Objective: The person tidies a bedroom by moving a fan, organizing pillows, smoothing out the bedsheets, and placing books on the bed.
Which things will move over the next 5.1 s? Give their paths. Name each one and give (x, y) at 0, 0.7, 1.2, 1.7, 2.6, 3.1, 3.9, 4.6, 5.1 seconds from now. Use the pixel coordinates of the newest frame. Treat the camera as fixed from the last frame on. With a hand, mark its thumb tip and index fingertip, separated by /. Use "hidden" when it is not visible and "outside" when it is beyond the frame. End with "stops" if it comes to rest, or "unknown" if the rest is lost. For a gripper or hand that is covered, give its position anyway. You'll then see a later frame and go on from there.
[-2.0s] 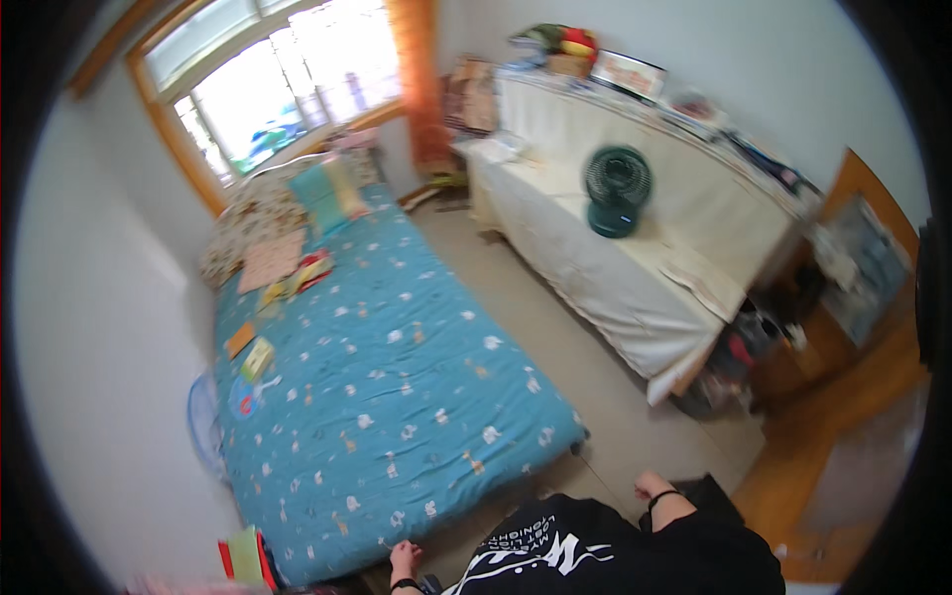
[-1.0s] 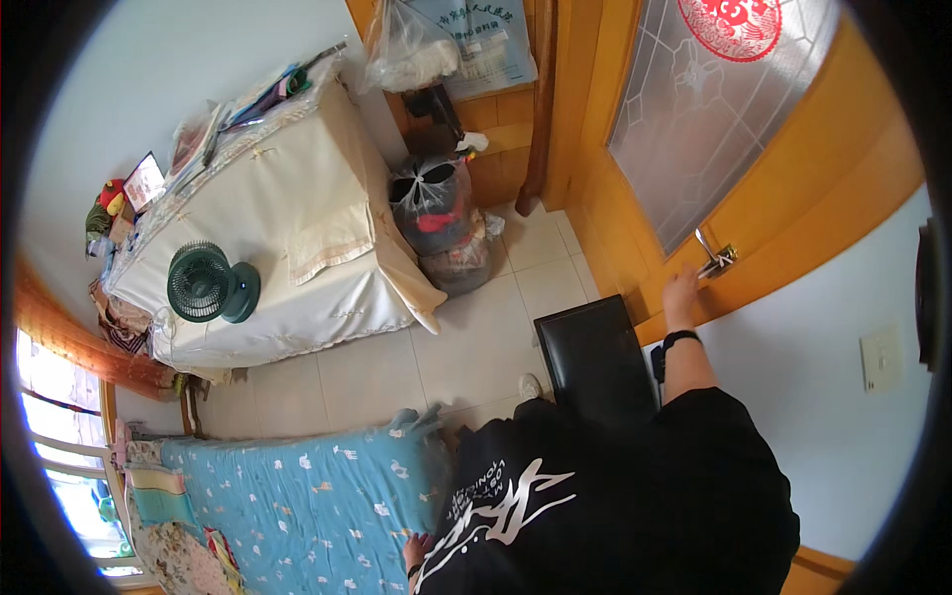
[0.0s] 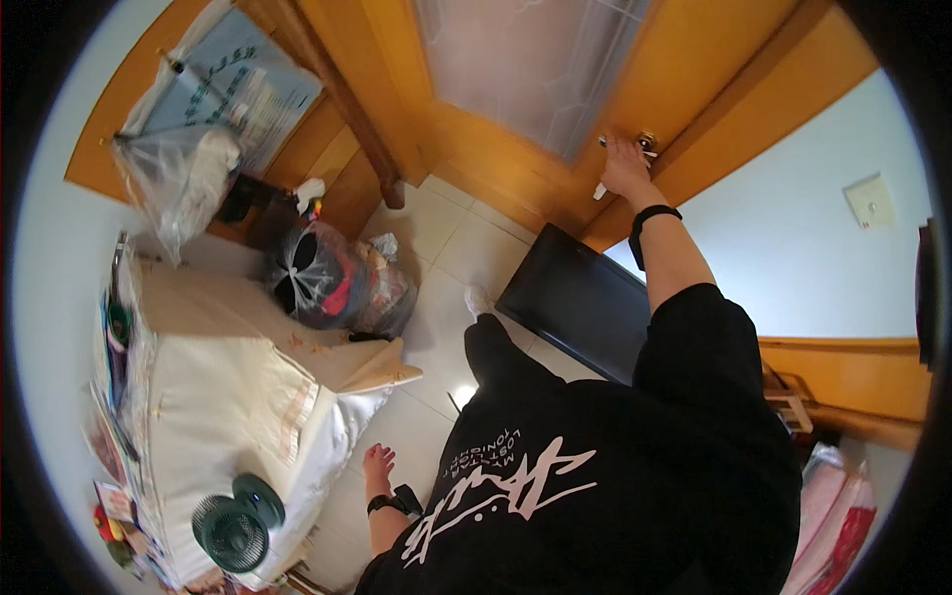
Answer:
wooden door with frosted glass panel: (528, 67) (487, 25) (494, 32) (505, 33) (483, 30) (503, 30) (494, 35) (459, 64) (517, 64)
black padded bench: (583, 305) (583, 305) (583, 305) (583, 305) (623, 338) (633, 356) (633, 364) stops
left hand: (376, 443)/(378, 442) (328, 404)/(329, 402) (354, 379)/(355, 380) (498, 241)/(500, 226) (538, 123)/(551, 103) (560, 123)/(573, 99) (544, 172)/(552, 141) (512, 260)/(523, 232) (564, 225)/(559, 194)
right hand: (607, 167)/(609, 129) (591, 161)/(597, 132) (599, 163)/(605, 137) (578, 262)/(594, 242) (652, 394)/(645, 387) (643, 413)/(639, 408) (638, 434)/(634, 433) (613, 259)/(610, 250) (588, 344)/(586, 342)

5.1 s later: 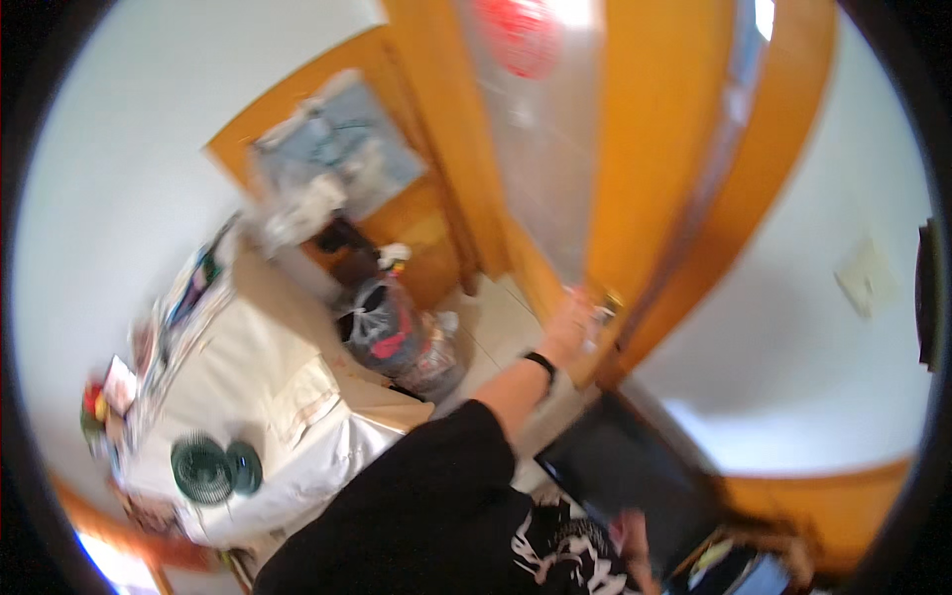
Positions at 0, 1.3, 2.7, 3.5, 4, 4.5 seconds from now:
green desk fan: (211, 469) (211, 469) (202, 464) (186, 497) (185, 580) (153, 560)
left hand: (585, 322)/(587, 294) (366, 568)/(367, 566) (252, 548)/(258, 546) (250, 559)/(257, 557) outside outside
right hand: (590, 447)/(591, 445) (349, 411)/(351, 410) (174, 461)/(181, 457) (169, 494)/(171, 492) (167, 567)/(169, 570) (140, 546)/(141, 548)

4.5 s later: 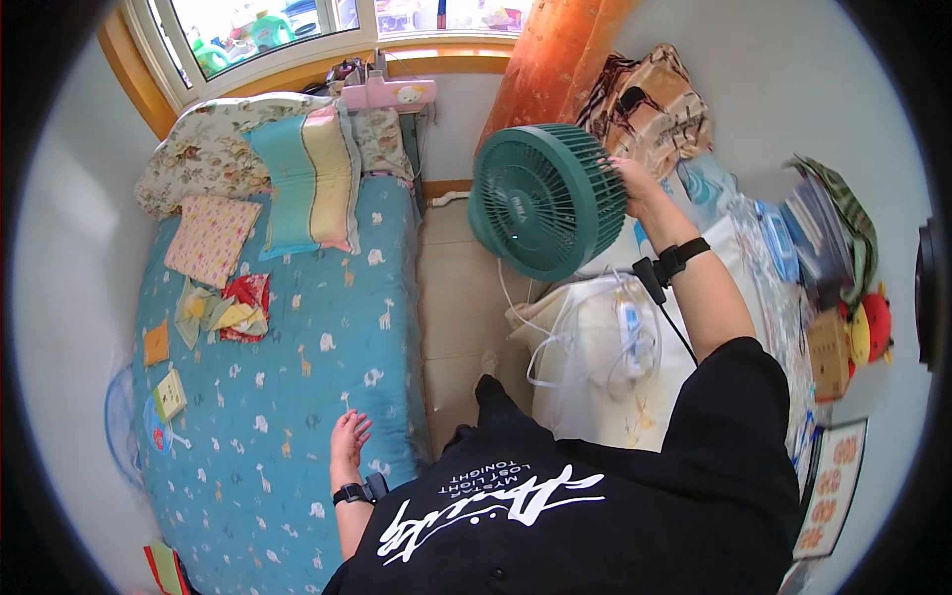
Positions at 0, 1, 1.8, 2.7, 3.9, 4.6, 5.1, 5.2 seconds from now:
green desk fan: (546, 201) (607, 176) (596, 164) hidden hidden hidden hidden hidden
blue and cream striped pillow: (308, 178) (308, 178) (308, 178) (301, 175) (250, 185) (285, 371) (320, 377) (331, 381)
left hand: (350, 410)/(353, 406) (371, 329)/(367, 335) (339, 381)/(343, 383) (394, 352)/(398, 354) (336, 356)/(341, 360) (357, 481)/(365, 471) (321, 438)/(322, 451) (313, 428)/(310, 444)
right hand: (597, 159)/(589, 161) (632, 153)/(625, 158) (542, 146)/(542, 144) (324, 139)/(331, 139) (242, 158)/(242, 164) (333, 257)/(339, 257) (269, 323)/(262, 322) (264, 333)/(254, 332)

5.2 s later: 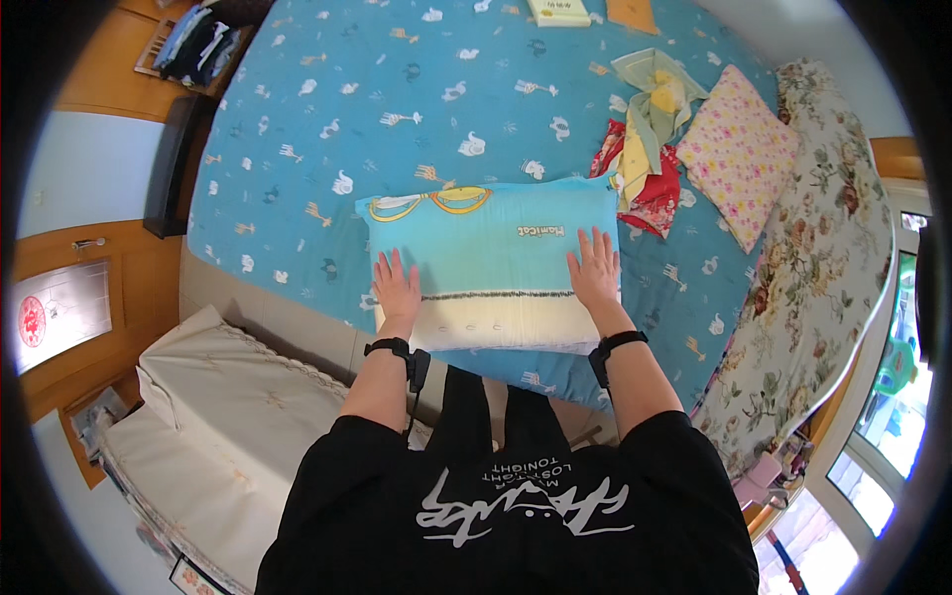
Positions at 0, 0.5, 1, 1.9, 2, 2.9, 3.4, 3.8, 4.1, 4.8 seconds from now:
green and yellow pillow towel: (652, 112) (652, 112) (641, 110) (514, 242) (515, 257) (638, 420) (538, 273) (517, 215) (502, 280) (497, 273)
left hand: (416, 269)/(397, 251) (429, 244)/(408, 228) (426, 244)/(404, 229) (478, 302)/(473, 261) (509, 337)/(522, 293) (524, 415)/(527, 399) (284, 301)/(273, 286) (275, 349)/(280, 341) (357, 368)/(359, 366) (380, 310)/(384, 300)
right hand: (573, 259)/(583, 237) (559, 235)/(573, 213) (616, 161)/(618, 165) (621, 378)/(616, 365) (626, 395)/(619, 379) (743, 564)/(748, 565) (826, 293)/(825, 285) (738, 320)/(736, 313) (661, 361)/(659, 359) (623, 317)/(628, 301)

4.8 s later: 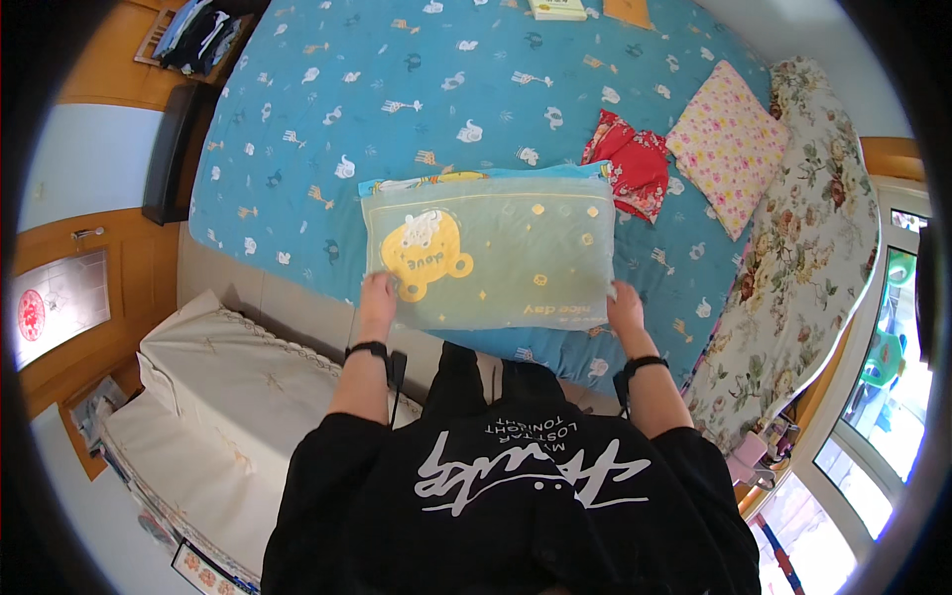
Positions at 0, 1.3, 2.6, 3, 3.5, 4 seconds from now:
red floral cloth: (629, 165) (629, 158) (585, 376) (586, 352) (545, 308) (529, 233)
left hand: (381, 284)/(385, 275) (477, 193)/(465, 171) (561, 358)/(569, 368) (548, 463)/(570, 424) (448, 408)/(434, 356) (355, 373)/(353, 340)
right hand: (609, 296)/(613, 281) (642, 176)/(648, 186) (707, 534)/(697, 512) (726, 386)/(682, 373) (705, 354)/(686, 342) (705, 353)/(685, 309)

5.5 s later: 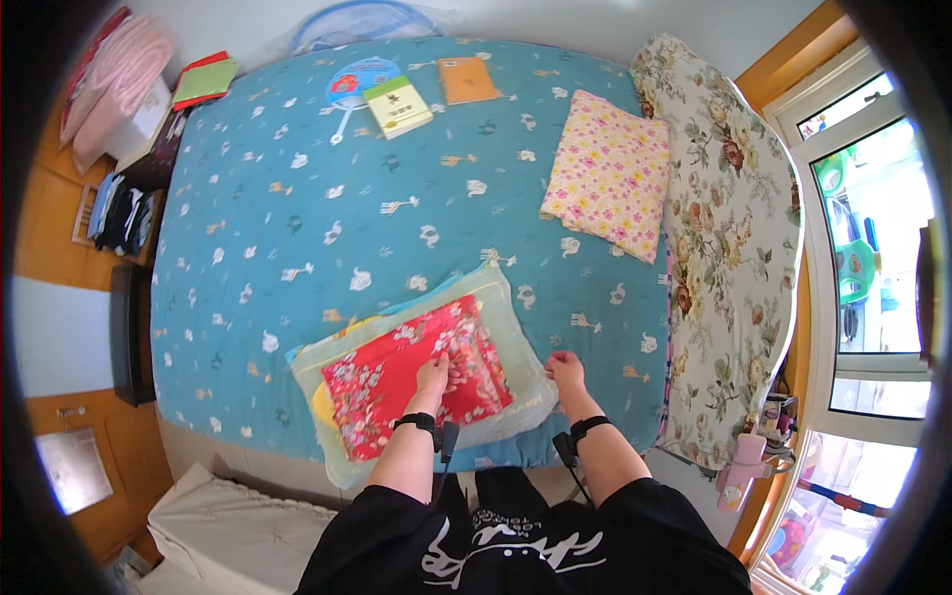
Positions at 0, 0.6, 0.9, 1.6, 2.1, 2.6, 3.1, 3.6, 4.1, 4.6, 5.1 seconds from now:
green and yellow pillow towel: (431, 379) (431, 379) (431, 379) (431, 379) (431, 379) (431, 379) (431, 379) (431, 379) (431, 379) (431, 379) (293, 391)
pink and yellow floral pillow: (608, 174) (600, 167) (610, 165) (624, 389) (511, 501) (401, 405) (409, 386) (405, 370) (383, 373) (397, 394) (400, 377)
left hand: (440, 355)/(444, 367) (447, 325)/(451, 338) (451, 323)/(453, 337) (483, 407)/(492, 402) (310, 517)/(328, 487) (317, 487)/(320, 475) (325, 439)/(325, 431) (314, 417)/(306, 409) (313, 415)/(301, 406) (342, 474)/(330, 470) (336, 429)/(301, 429)
right hand: (544, 356)/(546, 353) (581, 202)/(575, 206) (605, 190)/(602, 192) (687, 424)/(683, 397) outside/(645, 590) (538, 414)/(556, 396) (501, 375)/(511, 366) (509, 369)/(524, 365) (466, 357)/(472, 348) (503, 412)/(525, 393) (478, 374)/(499, 353)

